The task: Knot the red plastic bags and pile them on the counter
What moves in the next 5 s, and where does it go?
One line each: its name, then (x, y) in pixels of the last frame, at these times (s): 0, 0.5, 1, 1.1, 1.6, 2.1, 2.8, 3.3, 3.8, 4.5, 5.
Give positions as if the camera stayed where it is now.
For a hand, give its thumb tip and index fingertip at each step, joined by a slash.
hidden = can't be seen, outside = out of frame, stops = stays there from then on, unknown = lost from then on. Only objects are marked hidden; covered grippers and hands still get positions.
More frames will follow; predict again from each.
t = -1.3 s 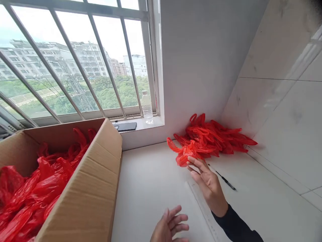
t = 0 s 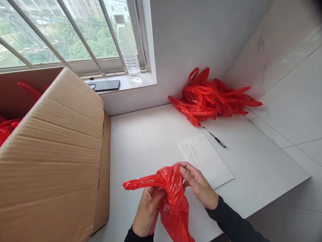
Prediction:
knotted red plastic bag: (173, 197) (171, 203) (172, 198) (170, 196) (176, 199) (168, 196) (168, 188) (169, 191) (169, 192) (167, 189) (169, 187)
left hand: (169, 185)/(171, 184) (166, 185)/(169, 182) (164, 180)/(167, 178) (163, 179)/(165, 176) (172, 184)/(171, 175) (162, 184)/(169, 182) (164, 180)/(168, 175) (167, 182)/(171, 178) (163, 183)/(167, 171) (165, 181)/(165, 171) (168, 187)/(171, 180)
right hand: (182, 168)/(175, 168) (177, 183)/(173, 178) (178, 174)/(173, 177) (182, 170)/(174, 174) (177, 173)/(176, 176) (175, 174)/(166, 172) (175, 172)/(168, 166) (179, 168)/(169, 163) (179, 167)/(174, 168) (180, 168)/(174, 159) (181, 168)/(177, 156)

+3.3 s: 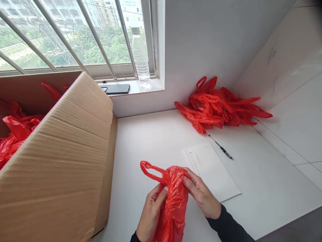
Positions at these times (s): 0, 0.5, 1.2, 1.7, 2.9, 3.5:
knotted red plastic bag: (173, 199) (172, 200) (171, 197) (173, 194) (172, 196) (171, 190)
left hand: (171, 189)/(175, 185) (167, 189)/(171, 177) (169, 188)/(170, 178) (172, 195)/(175, 188) (170, 191)/(175, 190) (168, 190)/(170, 181)
right hand: (184, 175)/(174, 169) (184, 174)/(179, 176) (186, 176)/(179, 165) (187, 176)/(182, 163) (182, 188)/(180, 169) (179, 192)/(173, 181)

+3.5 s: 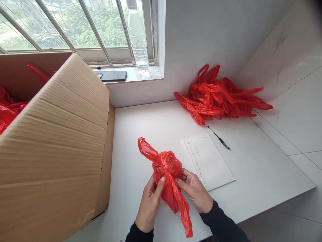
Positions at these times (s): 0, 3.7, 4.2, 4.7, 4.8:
knotted red plastic bag: (197, 115) (197, 115) (201, 109) (191, 129) (175, 146)

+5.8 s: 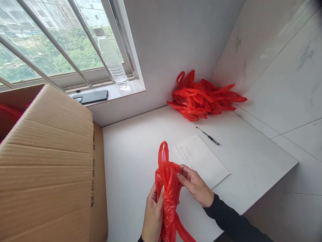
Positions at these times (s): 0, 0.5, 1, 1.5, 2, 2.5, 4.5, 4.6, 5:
knotted red plastic bag: (169, 195) (166, 195) (168, 194) (170, 192) (176, 195) (176, 193) (178, 193) (169, 184) (168, 185)
left hand: (171, 189)/(168, 177) (160, 188)/(159, 176) (167, 192)/(164, 178) (172, 190)/(166, 176) (169, 195)/(170, 180) (174, 198)/(172, 178) (172, 199)/(175, 186) (170, 197)/(168, 181) (168, 193)/(166, 183)
right hand: (178, 173)/(172, 173) (177, 177)/(174, 183) (176, 185)/(172, 178) (175, 188)/(173, 169) (180, 178)/(176, 171) (180, 178)/(177, 172) (185, 172)/(178, 174) unknown

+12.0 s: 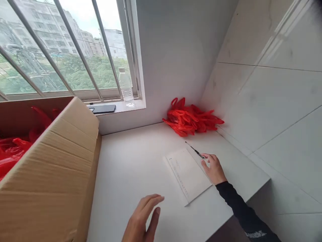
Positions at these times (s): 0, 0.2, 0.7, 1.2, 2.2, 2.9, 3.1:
black pen: (196, 151) (197, 150) (195, 155) (177, 186) (188, 167) stops
black pen cap: hidden hidden hidden (169, 203) (172, 188) stops
white notepad: (187, 175) (188, 173) (179, 172) (181, 175) stops
left hand: (167, 209)/(175, 198) (185, 210)/(194, 198) (173, 203)/(179, 194) (171, 208)/(171, 209) (172, 192)/(175, 193) stops
right hand: (202, 160)/(201, 155) (202, 158)/(203, 153) (193, 165)/(192, 165) (173, 193)/(169, 195) (177, 165)/(175, 166) (177, 167)/(176, 169) (178, 167)/(177, 169)

